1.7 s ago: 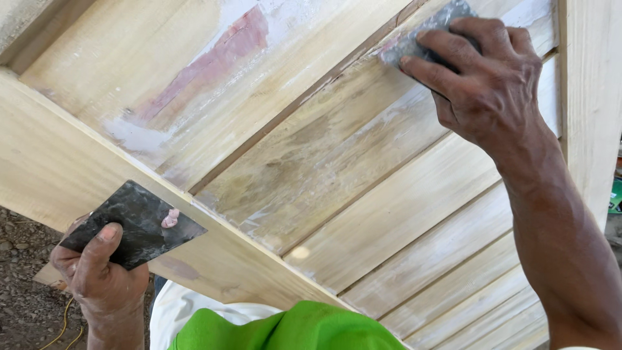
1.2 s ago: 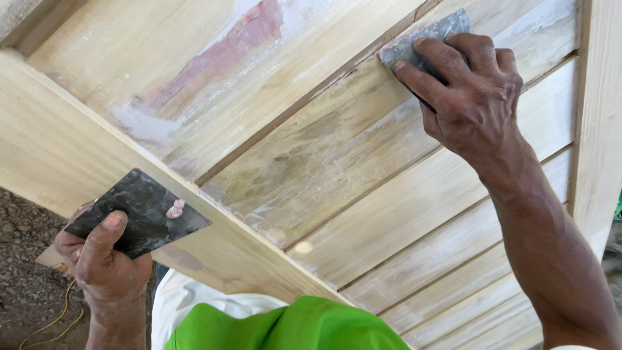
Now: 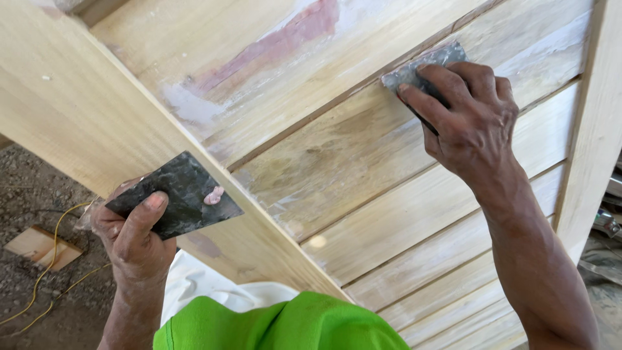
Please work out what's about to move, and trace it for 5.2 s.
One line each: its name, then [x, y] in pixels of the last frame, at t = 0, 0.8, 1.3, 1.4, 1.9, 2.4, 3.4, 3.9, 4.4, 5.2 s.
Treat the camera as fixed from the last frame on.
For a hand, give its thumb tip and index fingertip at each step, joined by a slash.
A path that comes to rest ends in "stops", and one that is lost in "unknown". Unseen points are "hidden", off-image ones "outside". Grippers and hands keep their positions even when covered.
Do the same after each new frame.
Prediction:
black metal putty scraper: [177, 197] [179, 205] [179, 204] [179, 208] [173, 199] [360, 263] [531, 211] outside outside outside
gray speckled putty scraper: [428, 80] [456, 76] [429, 47] [429, 57] [573, 75] [437, 320] [563, 283] [583, 107] [575, 36] [581, 34]
left hand: [160, 198]/[170, 198] [152, 209]/[171, 195] [156, 205]/[174, 189] [155, 204]/[173, 188] [149, 193]/[163, 180] [356, 252]/[362, 237] [564, 206]/[530, 181] unknown
right hand: [419, 107]/[410, 98] [458, 108]/[427, 90] [439, 82]/[397, 69] [436, 76]/[398, 62] [589, 80]/[564, 62] [451, 347]/[462, 325] [522, 287]/[533, 279] [553, 124]/[588, 89] [542, 46]/[589, 6] [553, 31]/[592, 4]

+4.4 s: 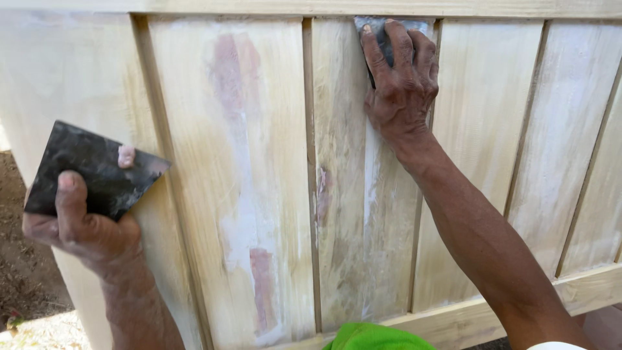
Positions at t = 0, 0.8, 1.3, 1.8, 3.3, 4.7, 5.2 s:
black metal putty scraper: [92, 175] [95, 177] [252, 156] [340, 145] [57, 95] [61, 110] [62, 94]
gray speckled putty scraper: [389, 44] [389, 42] [387, 130] [400, 160] [359, 58] [360, 57] [409, 55]
left hand: [93, 181]/[78, 176] [78, 177]/[89, 171] [235, 152]/[236, 146] [333, 147]/[331, 133] [40, 111]/[14, 101] [41, 105]/[13, 103] [46, 96]/[24, 79]
right hand: [381, 66]/[366, 34] [373, 59]/[367, 32] [393, 143]/[374, 123] [388, 180]/[383, 157] [359, 75]/[343, 50] [356, 81]/[353, 56] [401, 77]/[395, 50]

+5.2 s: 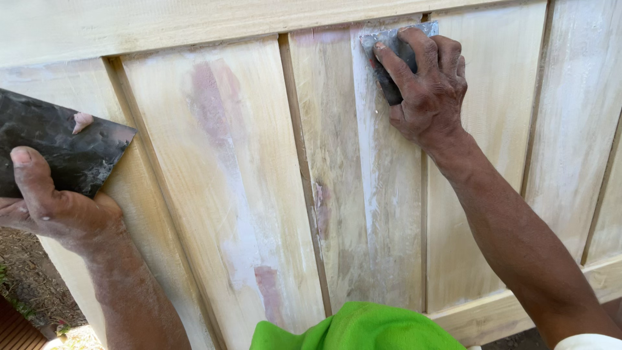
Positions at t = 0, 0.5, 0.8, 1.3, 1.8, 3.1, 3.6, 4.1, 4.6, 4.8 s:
black metal putty scraper: [53, 146] [58, 145] [54, 145] [143, 172] [359, 233] [89, 210] [96, 208] stops
gray speckled putty scraper: [398, 56] [388, 53] [390, 56] [391, 172] [425, 240] [395, 49] [390, 174] [385, 60] [392, 63] [372, 133]
left hand: [37, 153]/[17, 137] [45, 159]/[6, 146] [44, 157]/[11, 141] [106, 173]/[124, 149] [334, 225]/[339, 212] [64, 229]/[72, 200] [86, 225]/[89, 211] [74, 224]/[84, 205] [72, 223]/[87, 212] [68, 223]/[78, 196]
right hand: [392, 79]/[382, 54] [384, 76]/[378, 51] [390, 69]/[373, 47] [402, 174]/[378, 159] [439, 256]/[413, 241] [409, 49]/[389, 47] [403, 175]/[374, 162] [398, 64]/[384, 65] [399, 63]/[376, 61] [391, 136]/[361, 127]

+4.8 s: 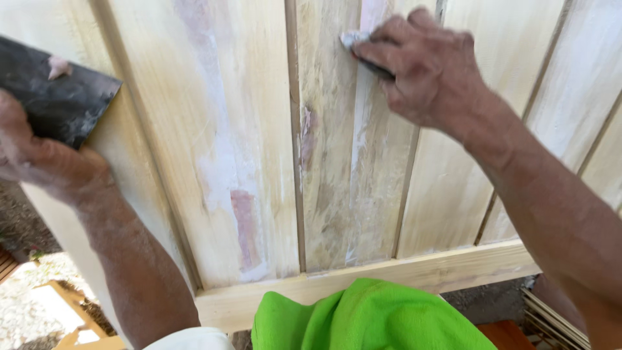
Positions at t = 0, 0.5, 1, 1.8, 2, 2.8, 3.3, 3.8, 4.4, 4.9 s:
black metal putty scraper: [51, 92] [322, 205] [319, 242] [358, 247] [422, 246] [549, 171] [592, 130] [421, 93] [394, 96] [394, 100]
gray speckled putty scraper: [371, 55] [426, 193] [422, 246] [448, 283] [535, 279] outside outside outside outside outside
left hand: [13, 101]/[26, 76] [304, 201]/[308, 186] [304, 240]/[305, 225] [353, 263]/[356, 245] [407, 241]/[406, 225] [556, 173]/[530, 161] [605, 132]/[569, 115] [411, 94]/[404, 84] [384, 95]/[384, 93] [385, 95]/[384, 93]
right hand: [392, 61]/[361, 47] [419, 207]/[411, 184] [420, 258]/[401, 254] [455, 299]/[438, 296] [532, 294]/[542, 296] outside outside [558, 21]/outside outside outside

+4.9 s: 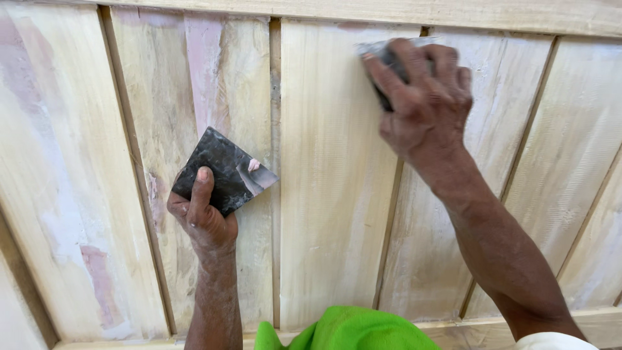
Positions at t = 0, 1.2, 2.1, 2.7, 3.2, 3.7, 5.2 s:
black metal putty scraper: [223, 172] [225, 164] [227, 167] [228, 168] [227, 164] [255, 196] [350, 215]
gray speckled putty scraper: [392, 66] [393, 47] [350, 41] [329, 38] [308, 35] [360, 218] [524, 91]
left hand: [205, 168]/[215, 164] [207, 164]/[218, 162] [209, 164]/[221, 166] [211, 163]/[223, 166] [209, 163]/[219, 159] [237, 195]/[238, 182] [339, 212]/[340, 210]
right hand: [392, 88]/[373, 60] [394, 66]/[379, 44] [347, 75]/[324, 35] [328, 68]/[307, 26] [303, 61]/[285, 21] [364, 228]/[347, 206] [536, 101]/[517, 88]

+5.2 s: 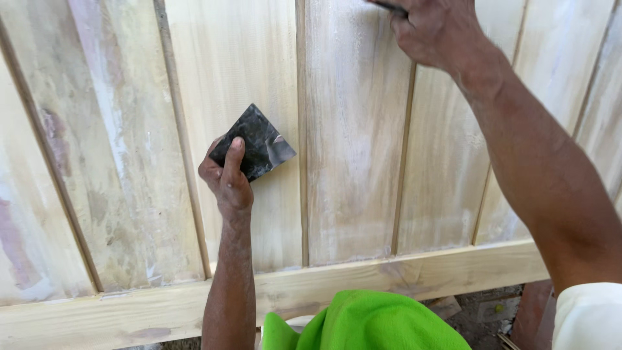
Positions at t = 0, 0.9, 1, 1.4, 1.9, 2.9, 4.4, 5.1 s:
black metal putty scraper: [253, 145] [254, 145] [255, 149] [254, 139] [256, 143] [256, 142] [316, 155] [326, 158]
gray speckled putty scraper: [391, 7] outside [355, 31] outside [343, 17] outside [425, 176] [403, 174]
left hand: [237, 139]/[245, 142] [241, 143]/[242, 142] [241, 143]/[243, 141] [242, 139]/[245, 138] [243, 140]/[244, 138] [245, 137]/[248, 134] [303, 163]/[305, 150] [322, 170]/[318, 150]
right hand: [401, 14]/[385, 5] [370, 13]/outside [366, 38]/[346, 23] outside [351, 19]/[330, 1] outside [430, 175]/[423, 149] [416, 174]/[408, 149]

